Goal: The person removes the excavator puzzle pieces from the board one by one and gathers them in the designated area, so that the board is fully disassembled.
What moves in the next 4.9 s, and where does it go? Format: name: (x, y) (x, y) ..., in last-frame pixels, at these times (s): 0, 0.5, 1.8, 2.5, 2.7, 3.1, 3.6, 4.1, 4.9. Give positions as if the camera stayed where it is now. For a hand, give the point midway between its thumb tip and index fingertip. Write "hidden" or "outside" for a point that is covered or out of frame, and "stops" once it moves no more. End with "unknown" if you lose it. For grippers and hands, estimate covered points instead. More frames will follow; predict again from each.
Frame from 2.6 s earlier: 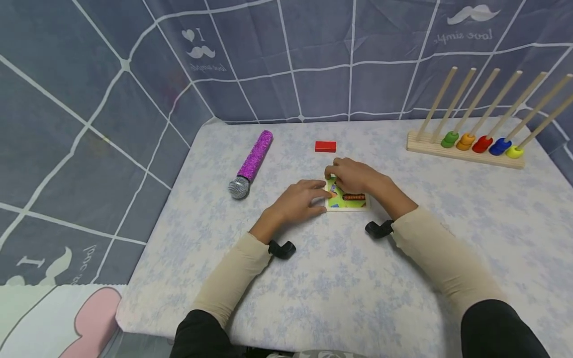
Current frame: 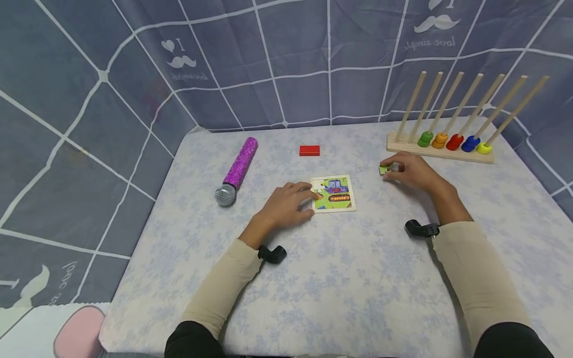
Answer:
puzzle piece with purple cab top: (332, 183) (332, 183) (329, 184) (328, 183) (327, 183) (330, 182) (330, 182) (330, 182) (401, 173)
right hand: (379, 171) (381, 176) (324, 184) (322, 188) (322, 187) (324, 184) (328, 181) (328, 179) (407, 172)

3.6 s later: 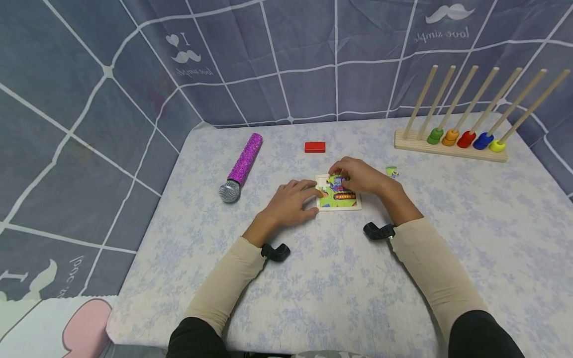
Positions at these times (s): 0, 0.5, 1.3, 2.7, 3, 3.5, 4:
puzzle piece with purple cab top: (336, 180) (335, 180) (410, 171) stops
right hand: (333, 179) (333, 176) (416, 170) (413, 169) (395, 168) (339, 179) (340, 178)

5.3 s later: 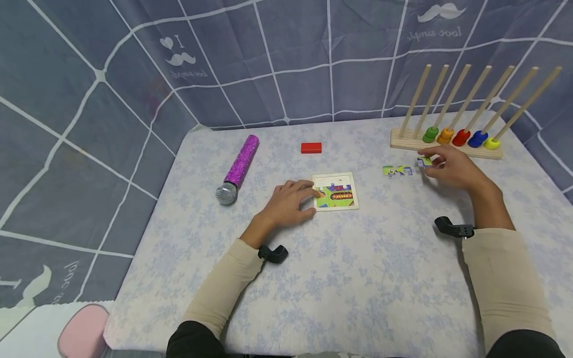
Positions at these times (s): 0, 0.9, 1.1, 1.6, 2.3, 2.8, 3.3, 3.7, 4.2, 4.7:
puzzle piece with orange bucket: (323, 192) (323, 192) (323, 192) (323, 192) (323, 192) (322, 192) (322, 191) (322, 191) (340, 179) (393, 184)
right hand: (418, 162) (418, 170) (417, 170) (418, 169) (332, 183) (322, 192) (321, 191) (322, 190) (343, 177) (398, 185)

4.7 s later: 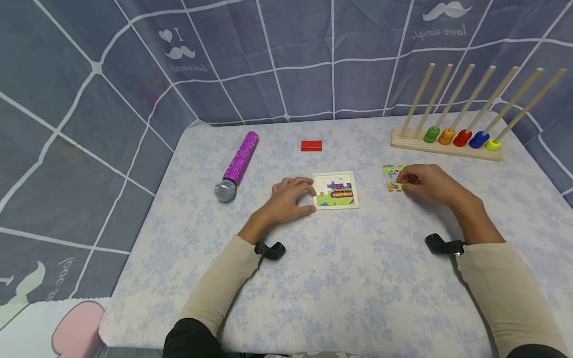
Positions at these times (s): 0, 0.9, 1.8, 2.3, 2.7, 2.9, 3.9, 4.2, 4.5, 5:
purple and red center puzzle piece: (336, 190) (336, 190) (336, 190) (334, 188) (333, 187) (334, 188) (412, 182) stops
right hand: (398, 185) (397, 185) (339, 184) (330, 190) (329, 189) (329, 189) (414, 186) stops

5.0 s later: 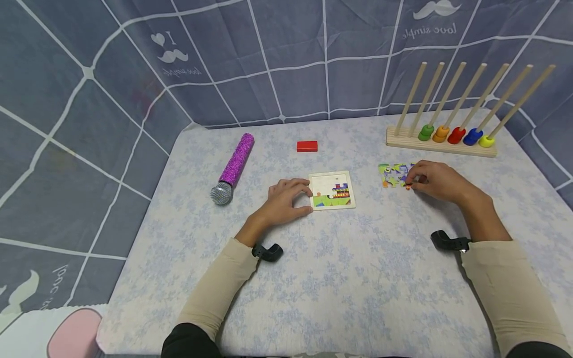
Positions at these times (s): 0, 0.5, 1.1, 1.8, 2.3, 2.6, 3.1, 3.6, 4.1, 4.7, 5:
puzzle piece with excavator rear: (343, 189) (343, 189) (341, 188) (340, 187) (340, 183) (376, 167) (421, 181) stops
right hand: (407, 186) (409, 182) (336, 191) (336, 192) (337, 185) (372, 171) (423, 185) (421, 185) (418, 182) (319, 202) (319, 202)

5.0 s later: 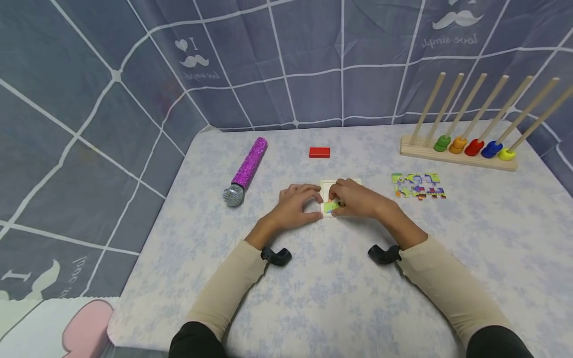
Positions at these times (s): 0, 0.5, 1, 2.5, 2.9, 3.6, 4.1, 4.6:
green corner puzzle piece with blue patch: (330, 207) (326, 205) (334, 199) (404, 205) stops
right hand: (329, 208) (325, 207) (331, 197) (402, 204) (344, 204) (339, 208) stops

